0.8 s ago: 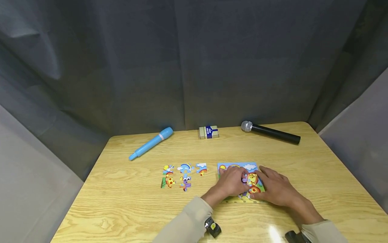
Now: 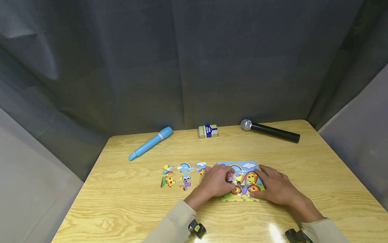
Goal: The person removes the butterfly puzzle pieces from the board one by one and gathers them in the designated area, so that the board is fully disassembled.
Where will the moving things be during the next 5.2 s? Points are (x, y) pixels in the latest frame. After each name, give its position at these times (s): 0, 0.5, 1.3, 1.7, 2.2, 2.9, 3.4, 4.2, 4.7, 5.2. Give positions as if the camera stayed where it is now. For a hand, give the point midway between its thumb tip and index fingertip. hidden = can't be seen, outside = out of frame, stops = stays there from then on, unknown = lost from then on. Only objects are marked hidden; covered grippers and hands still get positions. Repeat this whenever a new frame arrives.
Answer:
yellow wing puzzle piece with purple tab: (239, 178) (223, 178) (205, 180) (203, 181) stops
green grass corner puzzle piece: (228, 198) (228, 198) (228, 198) (228, 198) (228, 198) (228, 198) (228, 198) (230, 191) (229, 190) (213, 186)
left hand: (239, 178) (225, 178) (207, 179) (205, 180) (212, 179) (233, 186) (234, 187) (234, 188) (232, 187) (217, 183)

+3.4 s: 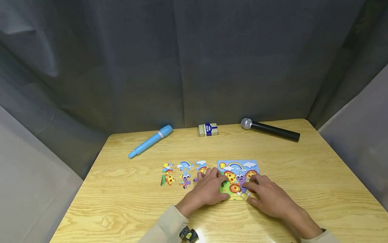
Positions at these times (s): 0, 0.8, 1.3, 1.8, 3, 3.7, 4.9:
green grass corner puzzle piece: (229, 191) (230, 190) (229, 189) (213, 185) (177, 192) (163, 194) (163, 195)
left hand: (234, 186) (234, 186) (232, 186) (217, 182) (184, 189) (171, 192) (212, 188)

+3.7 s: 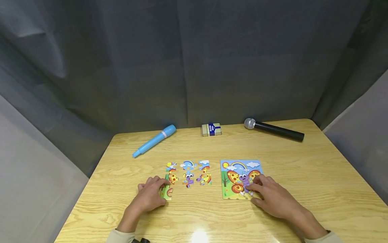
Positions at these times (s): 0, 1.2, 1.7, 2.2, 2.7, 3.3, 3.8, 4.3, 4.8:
purple butterfly body puzzle piece: (243, 191) (243, 191) (243, 191) (243, 191) (243, 191) (245, 190) (242, 188) (229, 189) (215, 191)
left hand: (174, 190) (215, 187) (227, 186) (236, 187) (245, 188) (246, 189) (241, 187) (230, 188) (216, 190)
right hand: (252, 192) (253, 189) (255, 186) (262, 187) stops

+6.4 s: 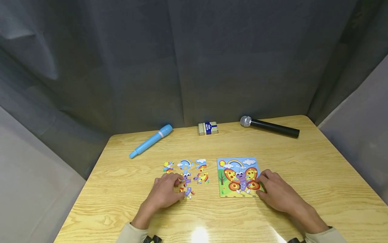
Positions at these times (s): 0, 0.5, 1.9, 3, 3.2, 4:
green corner puzzle piece with orange wing: (255, 187) (255, 187) (255, 187) (256, 185) (249, 183) (224, 185)
left hand: (191, 185) (205, 180) (252, 185) (254, 185) (250, 183) (225, 185)

